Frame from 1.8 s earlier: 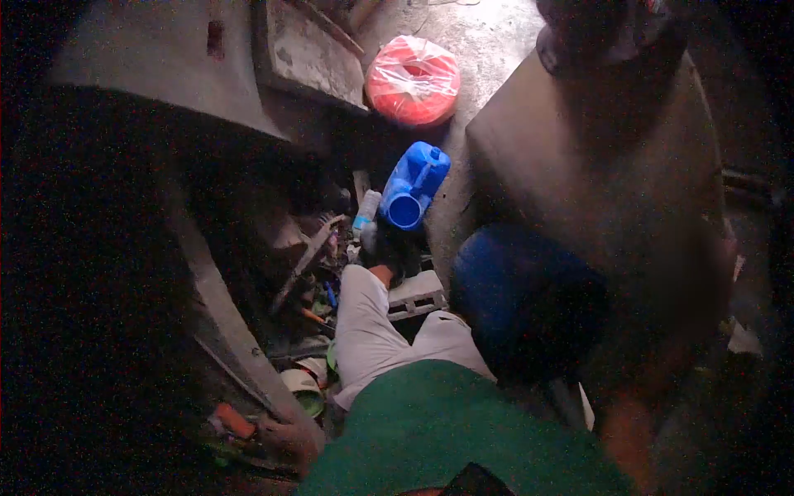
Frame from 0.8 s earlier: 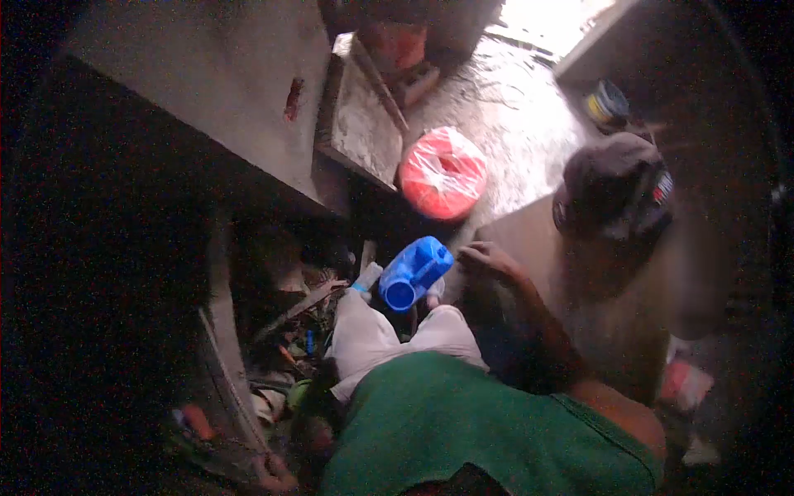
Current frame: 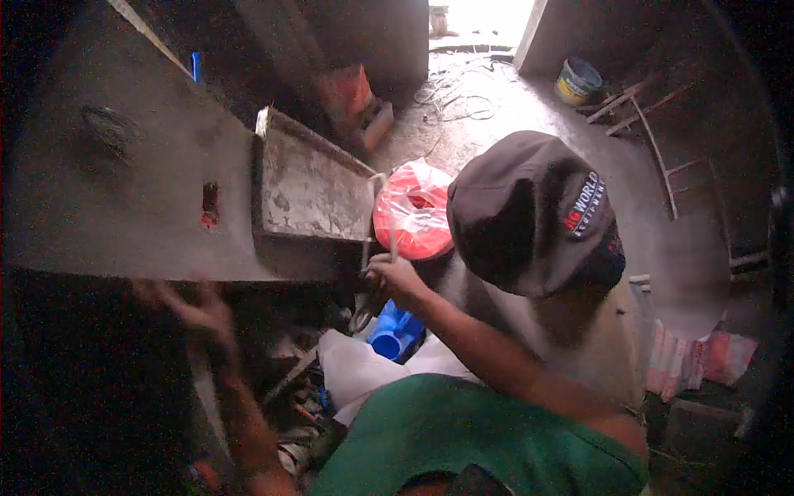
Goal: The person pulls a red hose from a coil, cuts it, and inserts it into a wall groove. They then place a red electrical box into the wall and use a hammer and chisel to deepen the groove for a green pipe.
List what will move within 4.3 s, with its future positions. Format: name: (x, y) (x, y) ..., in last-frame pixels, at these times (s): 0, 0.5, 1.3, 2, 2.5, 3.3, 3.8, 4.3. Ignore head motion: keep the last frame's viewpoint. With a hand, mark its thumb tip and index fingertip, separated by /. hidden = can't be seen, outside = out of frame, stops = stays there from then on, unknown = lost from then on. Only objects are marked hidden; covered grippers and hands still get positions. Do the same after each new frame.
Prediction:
metal-frame hacksaw: (380, 236) (437, 244) (387, 200) (447, 155) (489, 170) (475, 82) (493, 58) (543, 70)
left hand: (206, 267)/(163, 266) (134, 237)/(110, 235) (135, 239)/(114, 240) (152, 266)/(129, 282) (146, 264)/(128, 283) (452, 190)/(443, 215) (423, 129)/(407, 142) (536, 175)/(532, 186)
right hand: (369, 258)/(368, 261) (418, 217)/(417, 215) (379, 178)/(378, 181) (445, 162)/(448, 164) (497, 156)/(505, 161) (476, 79)/(485, 77) (488, 62)/(496, 63) (546, 67)/(550, 68)

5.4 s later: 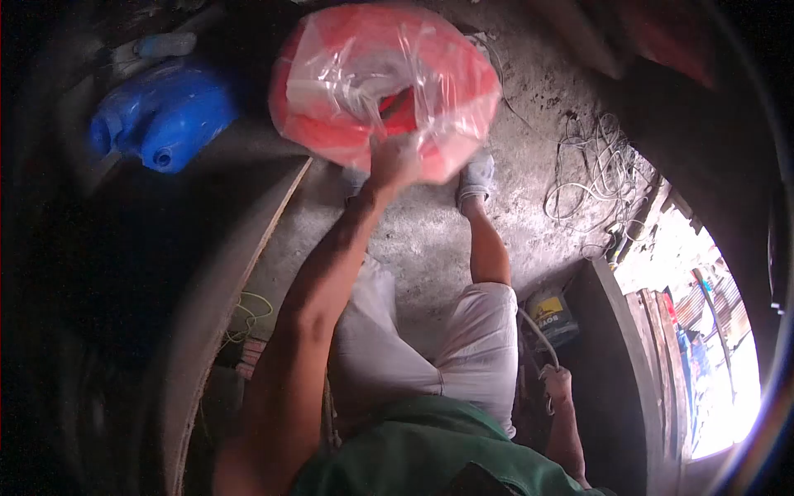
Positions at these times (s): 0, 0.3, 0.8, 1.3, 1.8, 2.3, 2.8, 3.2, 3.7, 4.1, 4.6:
metal-frame hacksaw: (540, 345) (577, 272) (519, 154) (589, 199) (631, 249) (672, 86) (590, 295) (569, 257) (528, 206) (547, 213) (415, 261)
plastic-wrapped red hose coil: (385, 93) (455, 179) (455, 198) (469, 195) (503, 207) (431, 193) (419, 107) stops
left hand: (423, 149)/(427, 121) (455, 206)/(457, 192) (494, 276)/(495, 271) (483, 298)/(482, 288) (349, 194)/(361, 198) (236, 373)/(252, 318) (395, 246)/(394, 235) (338, 212)/(343, 198) (454, 304)/(454, 287) (464, 363)/(465, 336) (469, 417)/(459, 383)
right hand: (547, 364)/(544, 372) (579, 315)/(574, 321) (497, 221)/(522, 212) (565, 262)/(571, 254) (559, 364)/(569, 349) (570, 252)/(572, 241) (573, 327)/(576, 330) (564, 307)/(568, 313) (511, 288)/(507, 286) (510, 248)/(508, 248) (508, 367)/(494, 336)

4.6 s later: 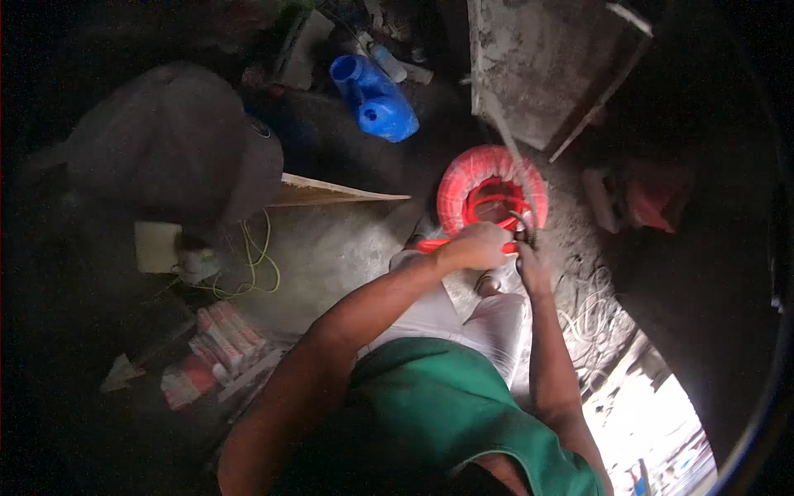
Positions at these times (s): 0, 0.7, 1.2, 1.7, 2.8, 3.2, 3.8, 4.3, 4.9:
metal-frame hacksaw: (516, 167) (618, 193) (690, 187) (660, 107) (635, 59) (641, 64) (647, 65) (629, 31) (633, 44)
left hand: (499, 261)/(498, 246) (490, 206)/(488, 192) (647, 140)/(645, 135) (683, 93)/(677, 88) (639, 20)/(641, 15) (646, 21)/(644, 15) (654, 23)/(648, 18) (653, 25)/(649, 20) (661, 8)/(656, 10)
right hand: (522, 240)/(519, 224) (618, 250)/(619, 247) (684, 264)/(691, 256) (695, 160)/(698, 169) (710, 106)/(704, 102) (711, 96)/(703, 95) (712, 79)/(706, 83) (690, 44)/(687, 49) (713, 97)/(707, 94)

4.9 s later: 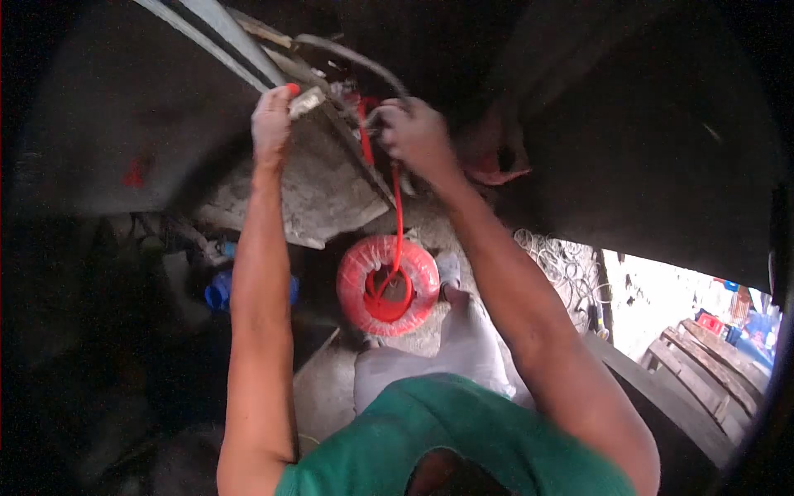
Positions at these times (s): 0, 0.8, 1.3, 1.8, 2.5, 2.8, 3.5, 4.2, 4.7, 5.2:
metal-frame hacksaw: (352, 82) (384, 247) (376, 255) (376, 255) (376, 255) (376, 255) hidden hidden hidden hidden
short red hose piece: (290, 91) (384, 353) (473, 425) (565, 419) (640, 394) (668, 364) (692, 299) (715, 249) (721, 209) (714, 170)
left hand: (291, 88)/(296, 87) (375, 338)/(383, 330) (479, 429)/(481, 415) (570, 426)/(574, 413) (611, 361)/(604, 348) (626, 354)/(624, 347) (665, 304)/(655, 313) (690, 286)/(684, 292) (663, 291)/(655, 287) (683, 272)/(681, 271)
right hand: (391, 113)/(390, 110) (398, 302)/(399, 287) (470, 438)/(467, 430) (564, 425)/(553, 425) (640, 396)/(642, 388) (669, 363)/(669, 357) (692, 304)/(690, 297) (716, 251)/(712, 253) (724, 214)/(721, 215) (718, 176)/(716, 177)

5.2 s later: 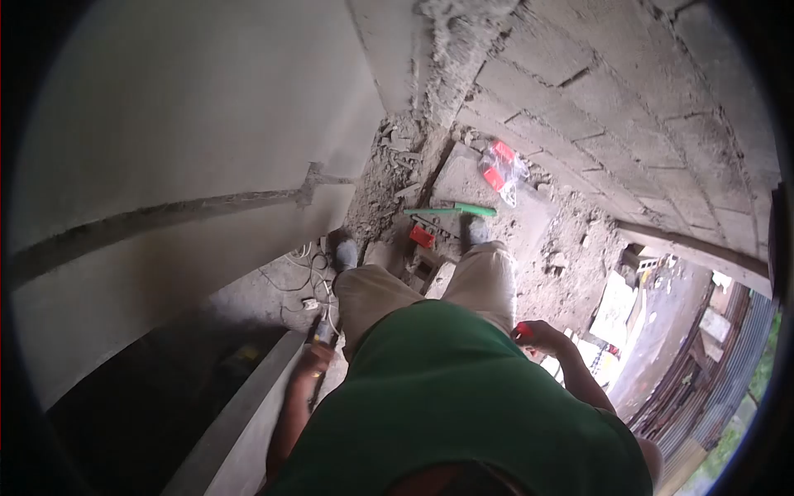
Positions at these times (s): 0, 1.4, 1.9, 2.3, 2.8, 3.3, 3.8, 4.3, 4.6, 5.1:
short red hose piece: (521, 330) hidden hidden (495, 246) (361, 190) (329, 182) (321, 176) (328, 180) stops
left hand: (326, 357)/(327, 353) (373, 360)/(373, 357) (385, 368)/(386, 367) (345, 296)/(344, 296) (360, 188)/(362, 186) (296, 259)/(274, 262) (240, 272)/(227, 264) (243, 274)/(230, 260) stops
right hand: (514, 344)/(514, 342) (513, 314)/(521, 309) (521, 328)/(526, 325) (490, 256)/(494, 253) (366, 192)/(362, 185) (333, 186)/(332, 180) (327, 184)/(325, 177) (331, 181)/(329, 176) (323, 180)/(326, 179) (328, 179)/(333, 179)

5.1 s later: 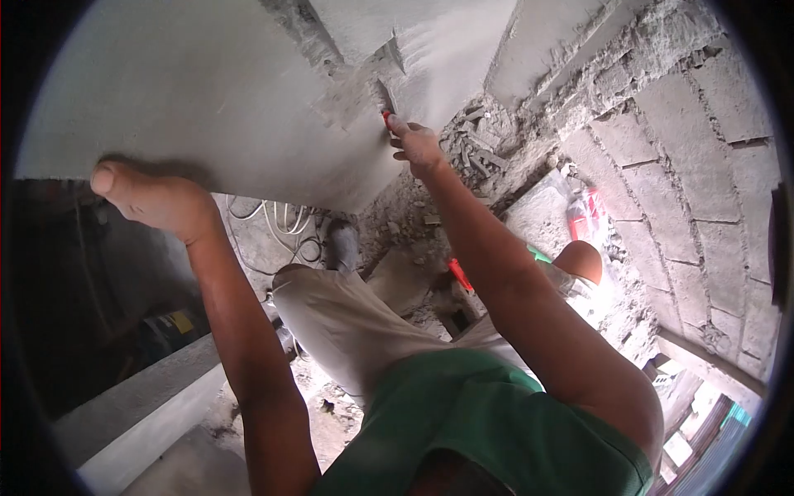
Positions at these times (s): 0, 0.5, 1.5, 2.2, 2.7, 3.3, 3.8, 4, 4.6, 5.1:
short red hose piece: (387, 119) (390, 121) (387, 120) (388, 118) (410, 145) (388, 119) (391, 120) (390, 120) (389, 118) (416, 138)
left hand: (103, 172)/(125, 144) (104, 174)/(107, 146) (104, 177)/(105, 139) (108, 172)/(107, 142) (111, 168)/(108, 129) (114, 171)/(102, 137) (110, 177)/(104, 149) (111, 173)/(102, 145) (114, 176)/(105, 148) (103, 174)/(109, 143)
right hand: (390, 113)/(393, 125) (403, 123)/(392, 126) (390, 135)/(387, 125) (397, 121)/(398, 126) (423, 144)/(411, 150) (402, 121)/(396, 127) (392, 123)/(389, 128) (392, 121)/(390, 127) (391, 122)/(390, 130) (427, 151)/(424, 155)

